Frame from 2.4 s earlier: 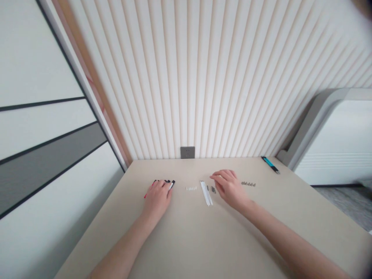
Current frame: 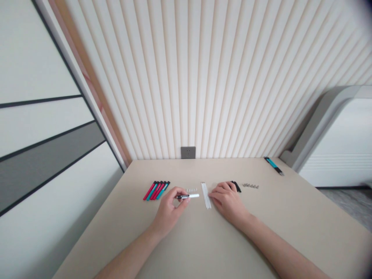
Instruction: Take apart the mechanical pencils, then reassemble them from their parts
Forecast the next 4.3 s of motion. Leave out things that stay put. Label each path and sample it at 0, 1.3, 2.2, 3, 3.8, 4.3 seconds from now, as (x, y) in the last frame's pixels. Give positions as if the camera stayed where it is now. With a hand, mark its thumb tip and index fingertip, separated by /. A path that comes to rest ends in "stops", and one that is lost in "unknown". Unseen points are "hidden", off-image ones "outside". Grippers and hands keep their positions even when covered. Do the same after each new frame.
white pencil barrel with black clip: (188, 197) (192, 200) stops
left hand: (188, 199)/(187, 198) (190, 203)/(193, 202) (188, 203)/(191, 202) (189, 204)/(192, 203) stops

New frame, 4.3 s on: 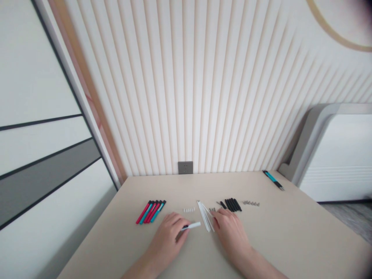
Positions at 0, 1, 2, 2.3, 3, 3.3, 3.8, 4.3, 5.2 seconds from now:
white pencil barrel with black clip: (191, 226) (193, 223) (191, 221) (192, 223) (192, 221) (192, 221) (194, 223) (193, 225) (189, 218)
thin white inner tube: (208, 211) (210, 212) (220, 206) (218, 216) (208, 217) (205, 219) (204, 224) (203, 226) hidden
left hand: (188, 229)/(192, 229) (188, 228)/(192, 226) (188, 225)/(191, 224) (189, 227)/(192, 227) (188, 225)/(191, 224) (188, 225)/(191, 224) (188, 226)/(192, 225) (189, 228)/(192, 228) (186, 222)/(188, 221)
right hand: (217, 218)/(212, 222) (219, 216)/(212, 214) (216, 210)/(216, 213) (213, 221)/(211, 220) (208, 225)/(205, 214) (211, 220)/(208, 220) (208, 225)/(204, 225) (208, 228)/(203, 229) (223, 207)/(220, 210)

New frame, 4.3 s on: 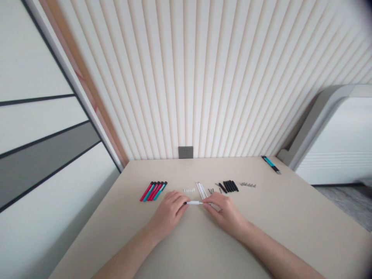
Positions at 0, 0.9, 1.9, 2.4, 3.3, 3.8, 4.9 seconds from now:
right hand: (205, 205)/(201, 206) (220, 187)/(217, 190) (227, 185)/(224, 187) (220, 189)/(216, 190) (215, 193)/(212, 191) (217, 193)/(212, 191) (195, 190)/(193, 189)

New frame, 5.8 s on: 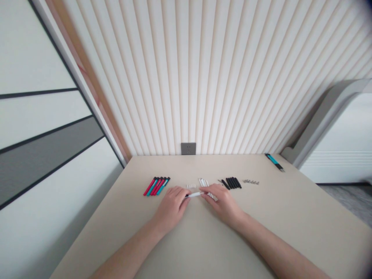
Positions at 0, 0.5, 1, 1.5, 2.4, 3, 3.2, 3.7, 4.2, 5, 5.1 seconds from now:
thin white refill rod: hidden (210, 190) (211, 187) (210, 185) (203, 197) (206, 195) (206, 195) (205, 193) (204, 188) (202, 186) (200, 187)
black grip sleeve: (226, 184) (226, 184) (226, 184) (226, 184) (226, 184) (226, 184) (224, 181) (228, 180) (216, 178) (213, 181) (209, 184)
right hand: (204, 196)/(199, 191) (211, 189)/(207, 189) (216, 192)/(214, 196) (220, 190)/(216, 194) (207, 199)/(196, 193) (225, 178)/(221, 176) (225, 182)/(222, 181) (222, 178)/(218, 175) (220, 175)/(217, 174) (217, 180)/(216, 178) (213, 184)/(214, 182)

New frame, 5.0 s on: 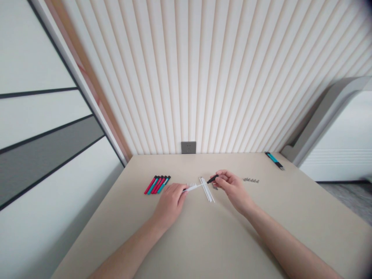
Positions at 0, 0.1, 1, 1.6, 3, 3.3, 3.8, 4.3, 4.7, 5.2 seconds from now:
black grip sleeve: (213, 179) (209, 182) (203, 189) (204, 191) (206, 192) (205, 189) (204, 188) (203, 186) stops
silver cone tip: hidden hidden hidden hidden (244, 180) (244, 179) (243, 177) (213, 183) stops
right hand: (217, 178)/(216, 176) (213, 182)/(214, 180) (208, 188)/(210, 194) (209, 189)/(207, 192) (217, 181)/(215, 187) (244, 177)/(243, 176) (245, 175)/(244, 176) (214, 183)/(212, 183) (215, 182)/(213, 182) (216, 181)/(213, 180)

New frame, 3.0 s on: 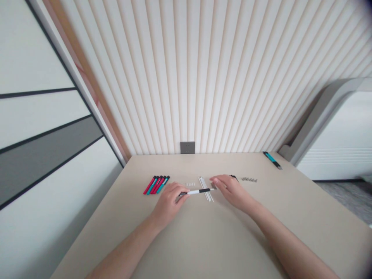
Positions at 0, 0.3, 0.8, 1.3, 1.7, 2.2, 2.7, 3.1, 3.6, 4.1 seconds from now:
black grip sleeve: (205, 191) (204, 188) (203, 187) (202, 185) (201, 184) (201, 183) (202, 185) (203, 187) stops
silver cone tip: (242, 179) (242, 178) (242, 177) (212, 182) (212, 181) (212, 180) (210, 183) (209, 186) stops
right hand: (216, 181)/(213, 186) (242, 176)/(241, 175) (243, 175)/(243, 176) (213, 182)/(211, 183) (214, 181)/(212, 181) (215, 180)/(212, 180) (214, 182)/(210, 181) (211, 186)/(209, 187) (210, 190)/(207, 191) (211, 188)/(206, 188)

